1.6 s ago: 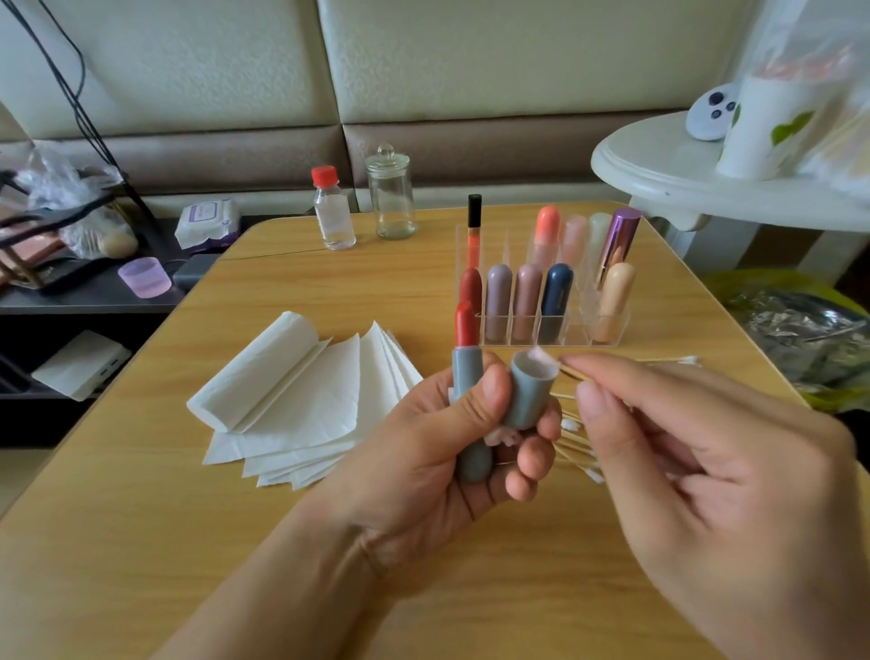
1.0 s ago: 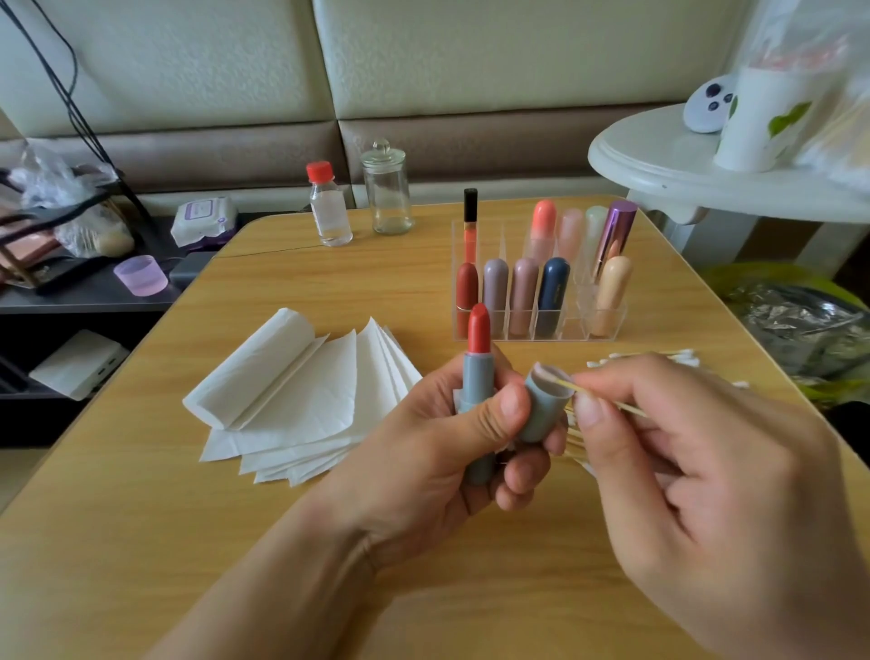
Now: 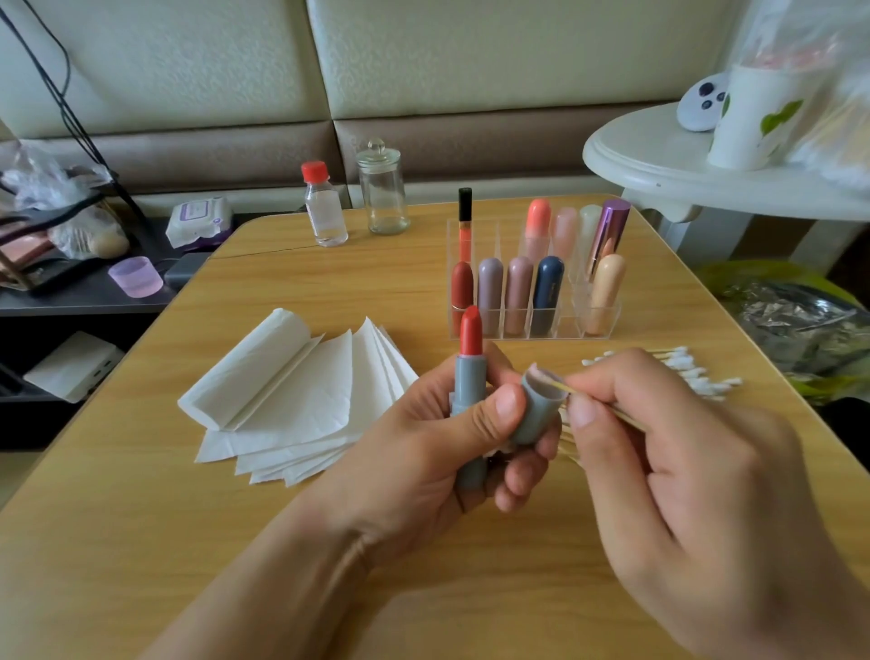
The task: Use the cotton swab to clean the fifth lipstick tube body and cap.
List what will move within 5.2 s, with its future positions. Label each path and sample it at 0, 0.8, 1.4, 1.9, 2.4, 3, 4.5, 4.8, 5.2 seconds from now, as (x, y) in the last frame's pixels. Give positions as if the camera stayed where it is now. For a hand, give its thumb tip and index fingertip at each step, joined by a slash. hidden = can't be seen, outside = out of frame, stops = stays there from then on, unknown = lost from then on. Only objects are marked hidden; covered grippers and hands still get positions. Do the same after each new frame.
red lipstick in gray-blue tube: (469, 397) (460, 382) (477, 396) (477, 396) (473, 396) (470, 395) (461, 391) (423, 360) (398, 351)
gray-blue lipstick cap: (537, 407) (516, 382) (545, 398) (546, 398) (546, 397) (545, 399) (529, 378) (495, 340) (446, 324)
wooden cotton swab: (602, 406) (584, 371) (606, 386) (607, 393) (609, 401) (605, 399) (601, 389) (621, 346) (610, 356)
small white wipe: (488, 443) (494, 430) hidden hidden hidden hidden hidden hidden (442, 378)
left hand: (533, 393)/(526, 415) (505, 347)/(548, 408) (541, 391)/(546, 400) (547, 403)/(551, 396) (556, 413)/(541, 402) (555, 411)/(547, 405) (548, 395)/(541, 378) (498, 354)/(504, 346) (451, 308)/(511, 303)
right hand: (582, 398)/(555, 420) (570, 379)/(554, 330) (597, 380)/(565, 396) (573, 387)/(558, 417) (565, 403)/(570, 431) (564, 395)/(566, 427) (557, 369)/(539, 402) (595, 343)/(563, 355) (599, 354)/(565, 357)

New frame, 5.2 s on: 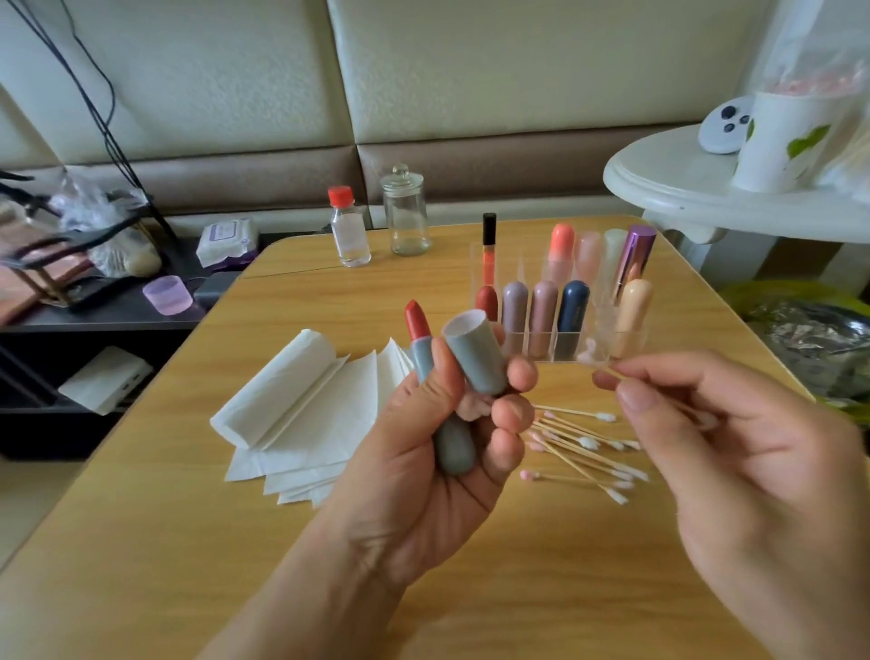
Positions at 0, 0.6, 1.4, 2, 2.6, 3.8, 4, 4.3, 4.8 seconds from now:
red lipstick in gray-blue tube: (430, 378) (426, 375) (407, 367) (456, 386) (457, 392) (487, 411) (474, 397) (487, 413) (477, 404)
gray-blue lipstick cap: (477, 352) (478, 349) (448, 329) (523, 366) (530, 377) (549, 410) (544, 390) (555, 419) (549, 401)
small white wipe: (473, 406) (479, 402) (510, 385) (590, 359) (588, 376) (590, 407) (580, 381) (576, 395) (572, 394)
left hand: (481, 336)/(542, 332) (473, 333)/(524, 337) (445, 315)/(489, 321) (524, 364)/(538, 368) (531, 365)/(548, 384) (566, 429)/(563, 398) (551, 398)/(563, 384) (554, 416)/(548, 421) (553, 414)/(560, 402)
right hand: (636, 388)/(600, 390) (570, 439)/(565, 428) (552, 383)/(539, 395) (592, 349)/(571, 328) (567, 382)/(544, 374) (577, 372)/(629, 453) (612, 329)/(612, 436) (579, 394)/(568, 418) (573, 362)/(585, 348)

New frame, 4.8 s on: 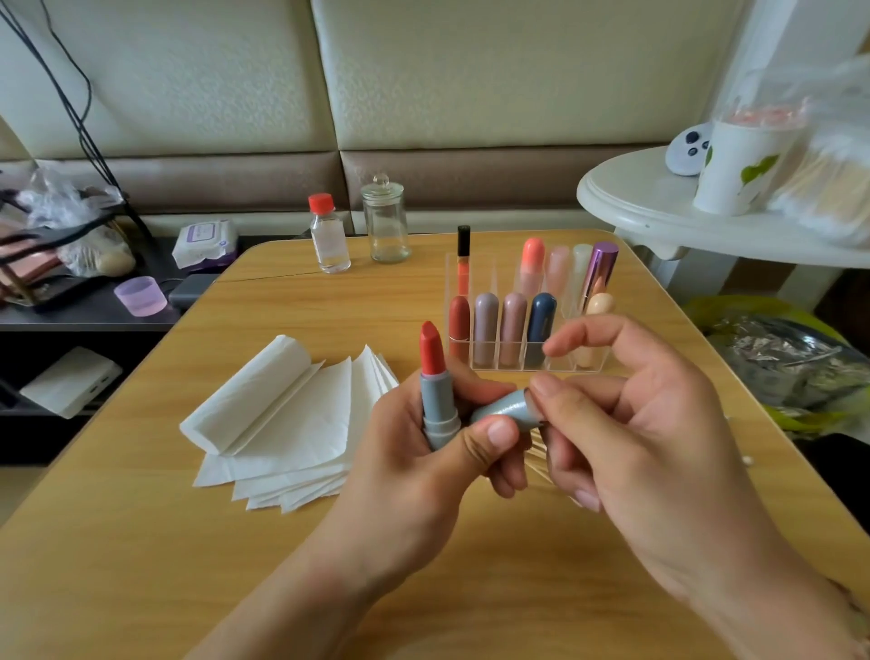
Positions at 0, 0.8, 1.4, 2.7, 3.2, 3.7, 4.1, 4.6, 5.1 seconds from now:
red lipstick in gray-blue tube: (440, 412) (423, 403) (443, 410) (433, 414) (407, 379) (401, 383) (448, 404) (464, 418) (387, 385)
gray-blue lipstick cap: (508, 410) (489, 400) (494, 405) (504, 409) (472, 359) (449, 362) (492, 400) (505, 405) (430, 354)
small white wipe: (529, 403) (525, 401) (528, 413) (537, 410) (562, 373) hidden hidden hidden (466, 487)
left hand: (511, 422)/(518, 411) (507, 403)/(513, 395) (506, 411)/(499, 394) (506, 419)/(507, 401) (465, 358)/(488, 359) (448, 341)/(498, 358) (483, 363)/(547, 412) (502, 386)/(567, 414) (418, 329)/(459, 349)
right hand: (531, 373)/(542, 360) (531, 400)/(524, 393) (522, 375)/(523, 437) (531, 400)/(550, 411) (591, 353)/(580, 364) (469, 505)/(469, 502) (505, 404)/(478, 367) (484, 414)/(485, 376) (573, 404)/(574, 402)

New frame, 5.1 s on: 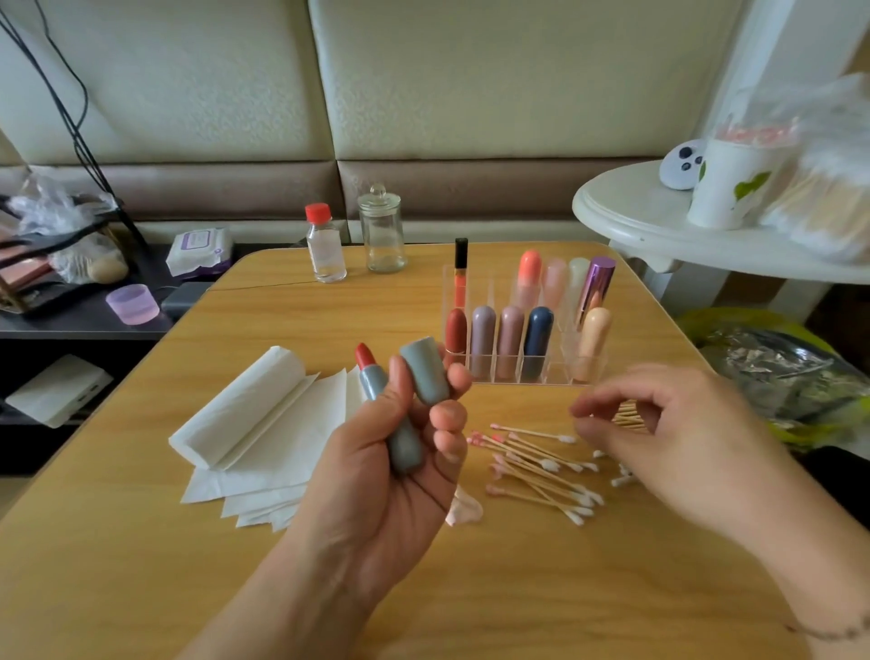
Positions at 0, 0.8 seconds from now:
left hand: (414, 344)/(456, 365) (421, 361)/(471, 374)
right hand: (570, 419)/(570, 417) (601, 432)/(610, 429)

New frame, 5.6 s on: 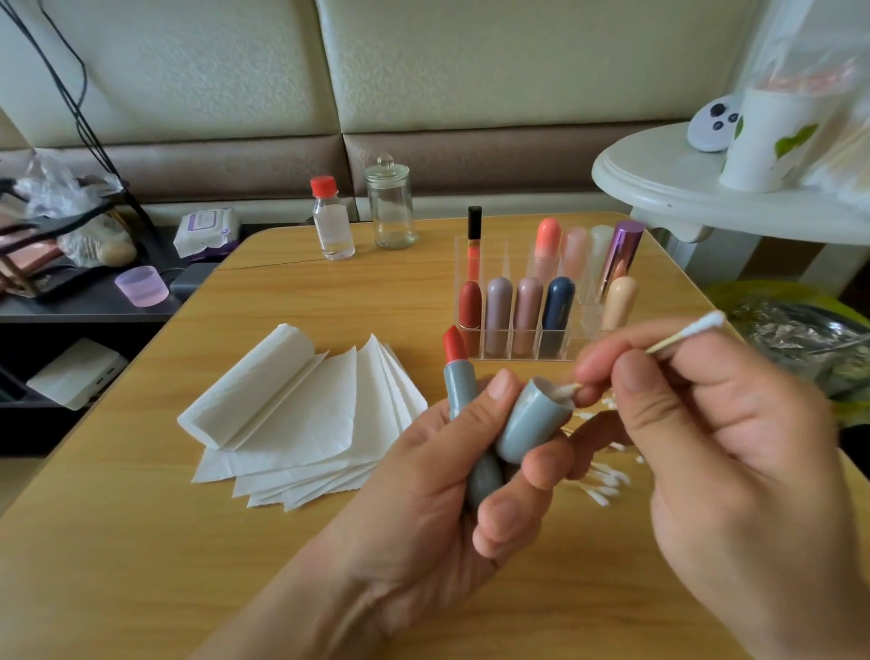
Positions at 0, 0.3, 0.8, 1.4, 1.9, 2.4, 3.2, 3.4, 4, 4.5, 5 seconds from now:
red lipstick in gray-blue tube: (466, 408) (465, 406) (444, 399) (432, 394) (416, 385) (420, 384) (394, 365) (372, 361) (380, 358) (400, 368) (465, 363)
gray-blue lipstick cap: (531, 420) (549, 415) (528, 405) (520, 394) (507, 376) (508, 376) (478, 346) (452, 336) (466, 347) (522, 370) (575, 362)
wooden cotton swab: (639, 355) (643, 369) (629, 374) (643, 403) (604, 378) (616, 386) (650, 338) (563, 410) hidden hidden hidden
left hand: (529, 374)/(596, 398) (542, 398)/(566, 388) (527, 431)/(532, 391) (540, 430)/(521, 376) (511, 407)/(509, 358) (514, 408)/(508, 362) (465, 358)/(490, 341) (448, 345)/(460, 335) (464, 349)/(475, 328) (468, 338)/(488, 283) (445, 326)/(496, 303)
right hand: (630, 355)/(592, 392) (644, 356)/(587, 400) (626, 368)/(579, 395) (605, 378)/(561, 398) (616, 390)/(559, 408) (617, 388)/(574, 428) (633, 338)/(613, 349) (537, 420)/(535, 414) (481, 405)/(489, 331) (484, 418)/(450, 389) (481, 375)/(484, 368)

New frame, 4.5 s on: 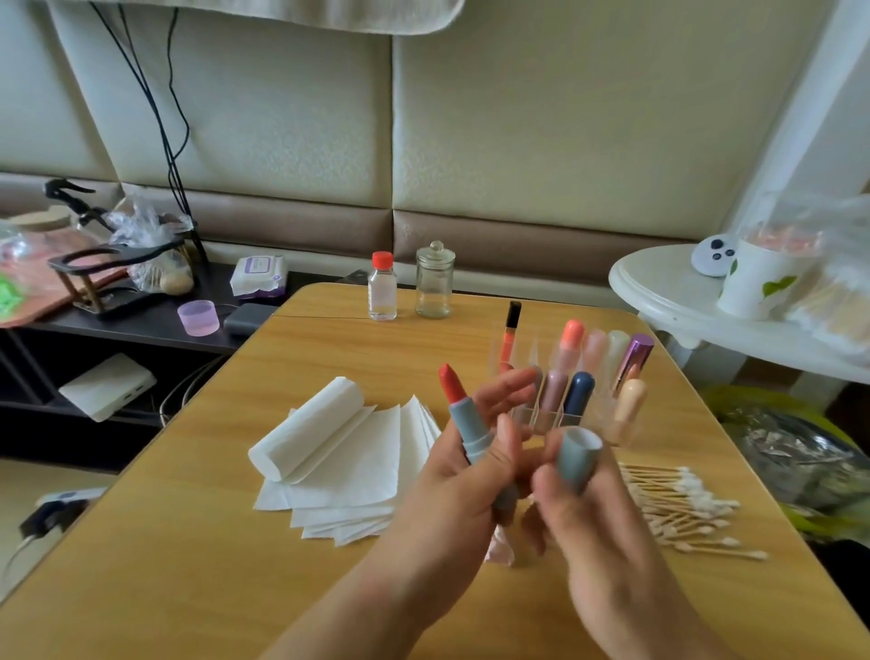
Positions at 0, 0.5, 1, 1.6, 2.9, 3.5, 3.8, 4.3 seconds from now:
red lipstick in gray-blue tube: (476, 440) (529, 444) (523, 458) (534, 453) (539, 480) (621, 392) (605, 411) (605, 411)
gray-blue lipstick cap: (576, 457) (607, 454) (625, 475) (646, 479) (590, 483) (628, 370) (610, 388) (610, 388)
peach lipstick tube: (625, 410) (625, 410) (625, 410) (625, 410) (625, 410) (625, 410) (625, 410) (659, 377)
left hand: (524, 422)/(538, 379) (510, 412)/(543, 395) (533, 425)/(508, 434) (526, 433)/(539, 432) (508, 419)/(550, 439) (526, 431)/(533, 417) (528, 430)/(537, 421) (541, 440)/(541, 436)
right hand: (556, 489)/(511, 461) (534, 453)/(534, 447) (516, 509)/(552, 472) (534, 498)/(580, 486) (540, 489)/(537, 462) (607, 392)/(623, 349) (601, 417)/(621, 369) (651, 365)/(669, 354)

